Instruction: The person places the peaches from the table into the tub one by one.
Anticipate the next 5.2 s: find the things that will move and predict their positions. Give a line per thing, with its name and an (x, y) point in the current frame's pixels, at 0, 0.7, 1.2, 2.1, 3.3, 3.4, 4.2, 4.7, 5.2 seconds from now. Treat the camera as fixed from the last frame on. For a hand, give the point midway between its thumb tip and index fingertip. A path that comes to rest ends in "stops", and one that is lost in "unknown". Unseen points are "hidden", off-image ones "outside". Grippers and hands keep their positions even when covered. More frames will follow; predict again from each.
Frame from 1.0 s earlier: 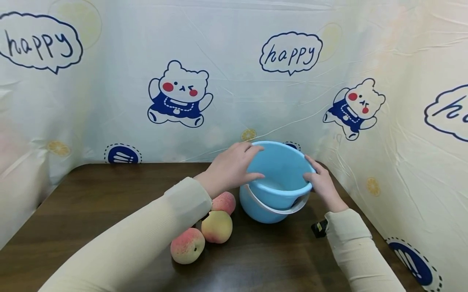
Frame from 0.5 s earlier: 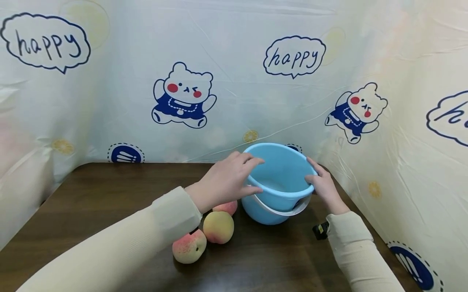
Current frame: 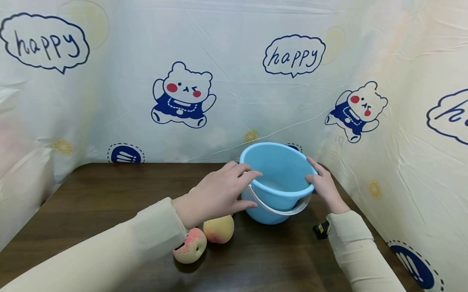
left hand: (251, 192) (237, 204) (224, 215) (210, 231) (201, 244) (200, 245) (197, 252) (195, 250) (195, 246)

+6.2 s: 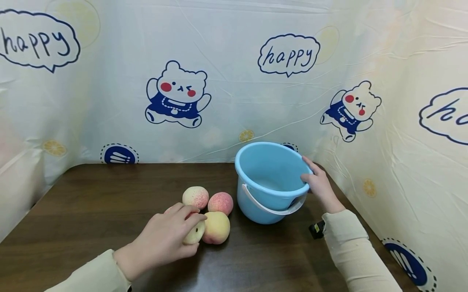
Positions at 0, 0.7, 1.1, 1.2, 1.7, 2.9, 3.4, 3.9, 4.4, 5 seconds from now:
pink and pale yellow peach: (190, 230) (193, 217) (198, 209) (199, 207) (201, 201) (216, 185) (224, 175) (235, 168) (250, 163) (253, 160)
left hand: (193, 230) (196, 219) (201, 211) (202, 209) (203, 203) (219, 188) (227, 178) (237, 172) (252, 165) (256, 160)

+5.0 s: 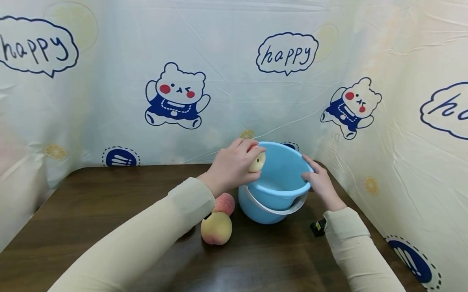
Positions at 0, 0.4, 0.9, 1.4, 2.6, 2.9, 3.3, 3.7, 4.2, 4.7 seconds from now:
pink and pale yellow peach: (253, 160) (261, 162) (265, 165) (270, 165) (269, 185) stops
left hand: (256, 160) (263, 163) (267, 167) (271, 165) (264, 166) (261, 168) (256, 168) (249, 172) (235, 176) (222, 184)

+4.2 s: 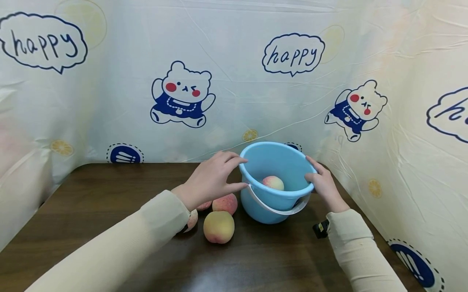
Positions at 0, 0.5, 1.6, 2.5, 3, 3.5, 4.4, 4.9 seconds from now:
left hand: (240, 175) (227, 183) (222, 206) (222, 222) (223, 227) stops

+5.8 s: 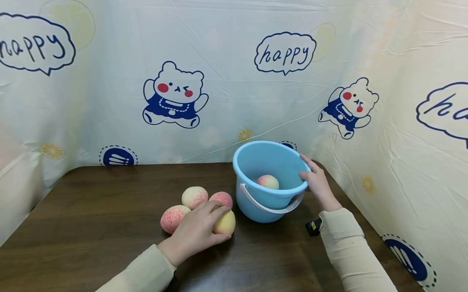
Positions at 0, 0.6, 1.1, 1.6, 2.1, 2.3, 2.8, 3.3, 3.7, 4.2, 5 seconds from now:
yellow peach with red blush: (222, 221) (221, 210) (223, 203) (223, 197) (223, 193) (223, 192) (225, 190) (227, 185) (228, 181) (230, 173) (235, 163)
left hand: (222, 223) (222, 212) (223, 204) (224, 198) (225, 195) (225, 194) (226, 191) (229, 187) (229, 183) (231, 175) (236, 165)

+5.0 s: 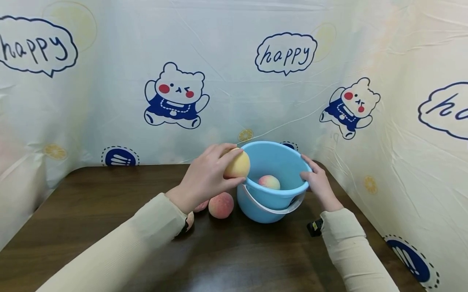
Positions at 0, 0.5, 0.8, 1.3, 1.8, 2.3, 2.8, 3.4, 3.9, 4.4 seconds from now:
yellow peach with red blush: (236, 164) (246, 160) (252, 158) (260, 158) (266, 158) (269, 160) (266, 171) (282, 180) stops
left hand: (237, 166) (247, 161) (252, 158) (259, 158) (265, 158) (268, 159) (269, 163) (260, 160) (252, 159) (243, 160)

